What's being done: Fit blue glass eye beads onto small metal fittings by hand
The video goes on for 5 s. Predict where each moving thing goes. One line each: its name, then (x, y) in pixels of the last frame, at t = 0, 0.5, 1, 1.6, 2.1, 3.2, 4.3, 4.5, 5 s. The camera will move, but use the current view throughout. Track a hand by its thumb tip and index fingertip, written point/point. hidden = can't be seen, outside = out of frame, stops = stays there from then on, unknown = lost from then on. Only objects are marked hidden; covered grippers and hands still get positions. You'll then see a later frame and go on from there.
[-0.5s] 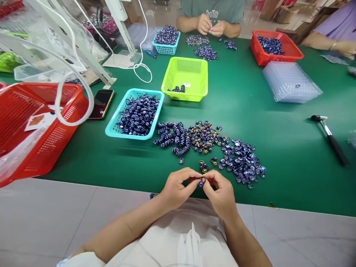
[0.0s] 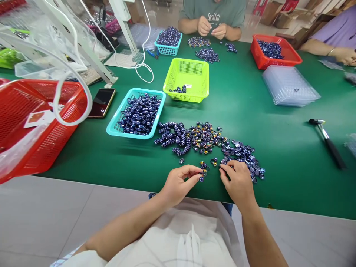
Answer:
blue glass eye bead: (221, 167) (202, 175) (199, 173) hidden hidden hidden hidden hidden hidden
left hand: (201, 176)/(203, 173) (200, 174)/(200, 171) (197, 174)/(198, 171) (197, 180)/(201, 174) (196, 182)/(199, 180) (199, 196)/(203, 175) (168, 151)/(173, 142) (194, 173)/(199, 164) (203, 178)/(204, 173)
right hand: (223, 169)/(220, 167) (204, 180)/(202, 176) (202, 178)/(201, 173) (202, 178)/(200, 173) (199, 180)/(196, 175) (199, 183)/(197, 184) (211, 169)/(208, 165) (208, 169)/(204, 166) (209, 174)/(209, 169)

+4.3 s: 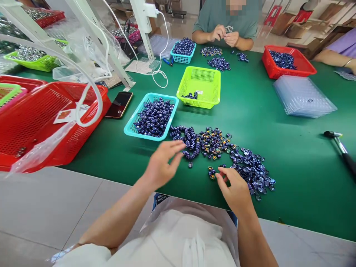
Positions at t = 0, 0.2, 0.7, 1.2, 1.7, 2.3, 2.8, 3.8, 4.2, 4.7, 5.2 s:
metal fitting with blue and gold ends: (212, 175) (212, 175) (214, 177) (210, 190) (207, 192) (207, 193) (209, 188) (211, 181) (210, 181) (208, 182) (207, 178)
blue glass eye bead: (190, 165) (190, 165) (190, 165) (190, 165) (190, 165) hidden hidden (207, 180) (208, 182) (207, 182) (207, 177)
left hand: (180, 154)/(184, 146) (203, 178)/(209, 169) (213, 183)/(213, 179) (209, 193)/(212, 192) (209, 192)/(212, 187) (193, 173)/(196, 166) (199, 171)/(198, 170) (209, 185)/(209, 179) (208, 184)/(210, 179) (209, 184)/(212, 182) (210, 182)/(209, 176)
right hand: (220, 175)/(217, 170) (216, 175)/(213, 172) (218, 180)/(218, 175) (209, 194)/(205, 188) (211, 193)/(205, 189) (211, 192)/(207, 194) (210, 190)/(208, 190) (216, 183)/(213, 185) (213, 181)/(212, 183) (211, 181)/(211, 182) (211, 178)/(211, 181)

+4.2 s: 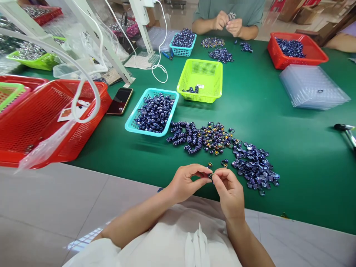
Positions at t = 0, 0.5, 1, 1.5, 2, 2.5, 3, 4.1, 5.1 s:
metal fitting with blue and gold ends: (211, 176) (210, 177) (209, 173) (206, 174) (209, 177) (210, 181) (215, 175) (217, 176) (216, 181)
left hand: (210, 179)/(212, 174) (211, 179)/(214, 177) (211, 177)/(211, 171) (208, 173)/(208, 170) (208, 171)/(210, 169) (212, 178)/(213, 175) (215, 175)/(215, 172) (218, 180)/(218, 175) (215, 177)/(214, 175)
right hand: (215, 176)/(214, 178) (213, 176)/(213, 177) (212, 173)/(213, 176) (206, 186)/(210, 178) (212, 183)/(213, 176) (220, 185)/(212, 181) (218, 181)/(216, 177) (218, 178)/(220, 179) (222, 184)/(220, 179)

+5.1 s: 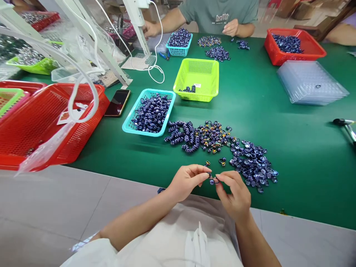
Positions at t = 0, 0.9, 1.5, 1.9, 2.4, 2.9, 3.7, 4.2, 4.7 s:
metal fitting with blue and gold ends: (213, 179) (210, 179) (211, 179) (211, 180) (212, 178) (207, 171) (206, 170) (206, 172) (207, 174)
blue glass eye bead: hidden hidden hidden hidden hidden (234, 172) (208, 170) stops
left hand: (212, 175)/(211, 173) (207, 178)/(212, 174) (210, 179)/(212, 174) (210, 179)/(213, 177) (212, 177)/(213, 174) (209, 170)/(208, 168) (207, 169)/(207, 166) (208, 170)/(207, 167) (207, 173)/(208, 169)
right hand: (219, 182)/(216, 177) (216, 182)/(211, 176) (216, 180)/(212, 179) (214, 178)/(211, 179) (231, 177)/(226, 174) (236, 176)/(233, 175) (211, 175)/(210, 170) stops

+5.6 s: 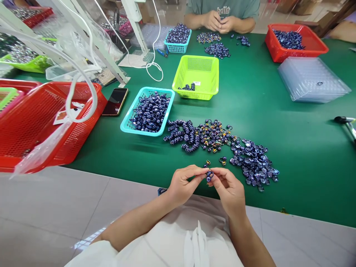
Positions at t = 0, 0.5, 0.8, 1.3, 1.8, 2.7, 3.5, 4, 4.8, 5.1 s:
metal fitting with blue and gold ends: (209, 177) (209, 176) (210, 177) (211, 178) (211, 179) (207, 182) (211, 192) (207, 187) hidden hidden
left hand: (206, 176)/(212, 171) (205, 175)/(211, 172) (205, 176)/(213, 172) (207, 178)/(214, 173) (207, 180)/(215, 175) (207, 179)/(208, 177) (211, 206)/(218, 177) (210, 195)/(216, 175) (149, 117)/(144, 104) (186, 152)/(191, 143)
right hand: (212, 176)/(210, 172) (212, 178)/(212, 177) (213, 179)/(212, 177) (213, 178)/(213, 177) (213, 178)/(213, 178) (210, 181)/(205, 174) (209, 191)/(204, 187) (209, 187)/(204, 184) (219, 170)/(215, 162) (227, 166)/(223, 160)

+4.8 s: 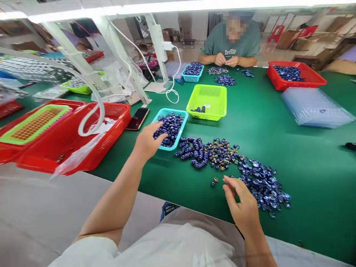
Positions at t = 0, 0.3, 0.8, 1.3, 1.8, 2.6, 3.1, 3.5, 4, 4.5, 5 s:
metal fitting with blue and gold ends: (231, 179) (231, 180) (223, 186) (216, 189) (218, 191) (215, 200) (215, 203) (212, 204) (215, 199) (212, 200) (218, 203)
blue glass eye bead: hidden hidden hidden hidden hidden hidden hidden (191, 165) (186, 166) (208, 182) (216, 190)
left hand: (167, 134)/(164, 123) (197, 167)/(202, 159) (217, 192)/(221, 181) (219, 189)/(220, 193) (218, 192)/(215, 193) (218, 199)/(211, 196) (192, 165)/(196, 159) (188, 166)/(192, 165) (184, 168)/(188, 166) (208, 183)/(207, 181) (218, 189)/(216, 187)
right hand: (228, 188)/(224, 180) (235, 185)/(231, 179) (231, 190)/(227, 187) (223, 196)/(221, 191) (218, 198)/(222, 189) (218, 204)/(212, 201) (222, 206)/(220, 208) (218, 204)/(216, 208) (221, 201)/(219, 205) (218, 202)/(215, 203) (224, 208)/(220, 208)

